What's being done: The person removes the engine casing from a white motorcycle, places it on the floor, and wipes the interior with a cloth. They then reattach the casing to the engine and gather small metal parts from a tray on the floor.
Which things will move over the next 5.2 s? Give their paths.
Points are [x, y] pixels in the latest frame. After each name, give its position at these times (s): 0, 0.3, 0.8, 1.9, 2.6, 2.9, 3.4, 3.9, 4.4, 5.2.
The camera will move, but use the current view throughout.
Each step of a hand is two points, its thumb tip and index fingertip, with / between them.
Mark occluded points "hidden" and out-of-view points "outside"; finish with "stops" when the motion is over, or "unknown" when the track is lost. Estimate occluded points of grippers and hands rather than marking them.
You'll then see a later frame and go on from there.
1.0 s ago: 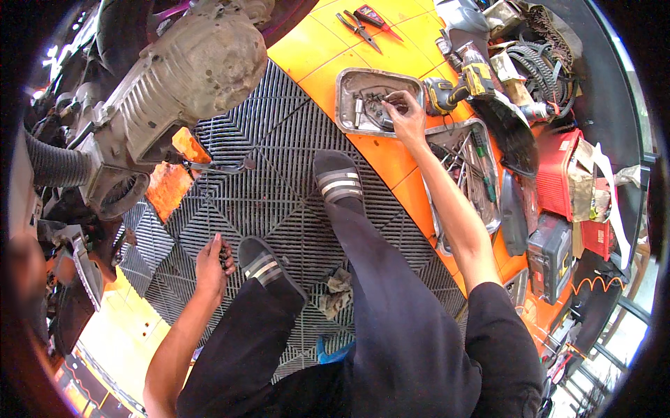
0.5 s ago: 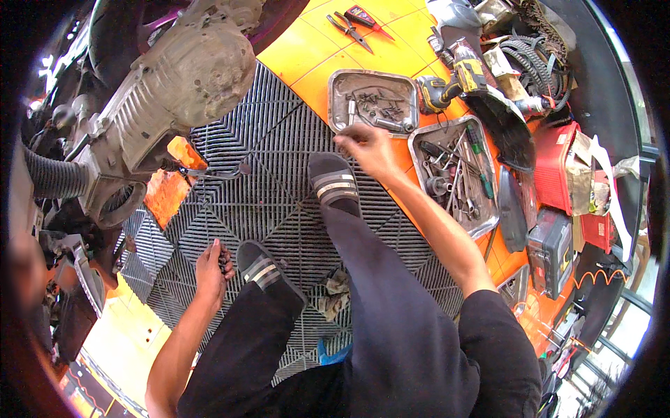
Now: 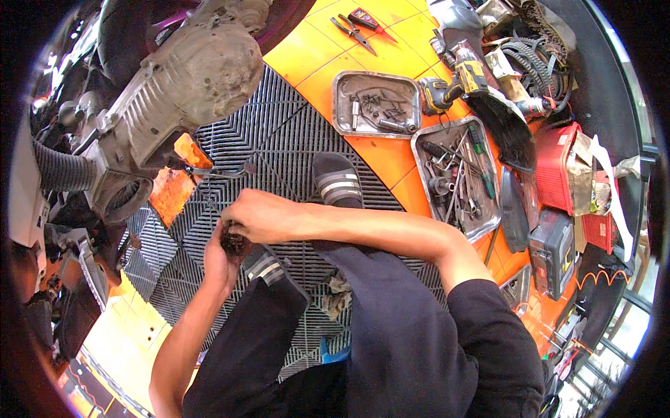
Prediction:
handful of dark metal bolts: [233, 243] [227, 242] [228, 261] [232, 266] [231, 270] [231, 268] [216, 239] [224, 232] [231, 289] [237, 295]
left hand: [218, 223]/[234, 218] [214, 220]/[229, 217] [223, 237]/[226, 258] [225, 243]/[233, 257] [224, 246]/[232, 262] [223, 246]/[234, 259] [203, 218]/[224, 218] [193, 230]/[212, 206] [206, 291]/[213, 265] [210, 301]/[218, 271]
right hand: [238, 231]/[232, 224] [224, 241]/[221, 231] [354, 120]/[358, 112] [396, 114]/[398, 106] [402, 133]/[403, 122] [403, 124]/[404, 114] [323, 131]/[316, 117] [178, 275]/[161, 238] [241, 292]/[235, 282] [248, 296]/[245, 285]

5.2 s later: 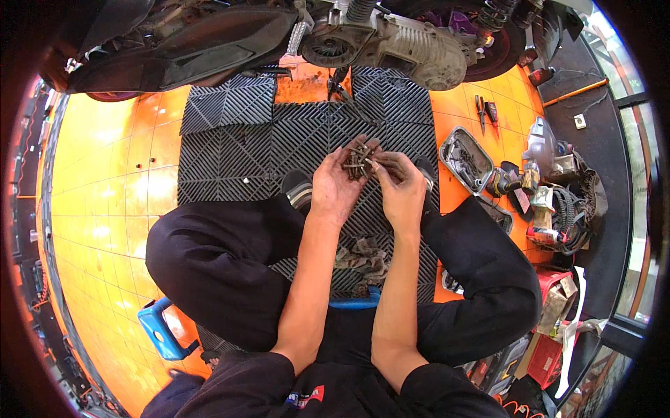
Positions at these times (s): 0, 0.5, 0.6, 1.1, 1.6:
left hand: [336, 148]/[364, 138] [343, 150]/[368, 140] [344, 151]/[368, 141] [361, 163]/[375, 147] [350, 155]/[367, 142]
right hand: [378, 165]/[381, 157] [385, 165]/[385, 154] [384, 165]/[384, 151] [386, 166]/[388, 156] [373, 179]/[380, 172]

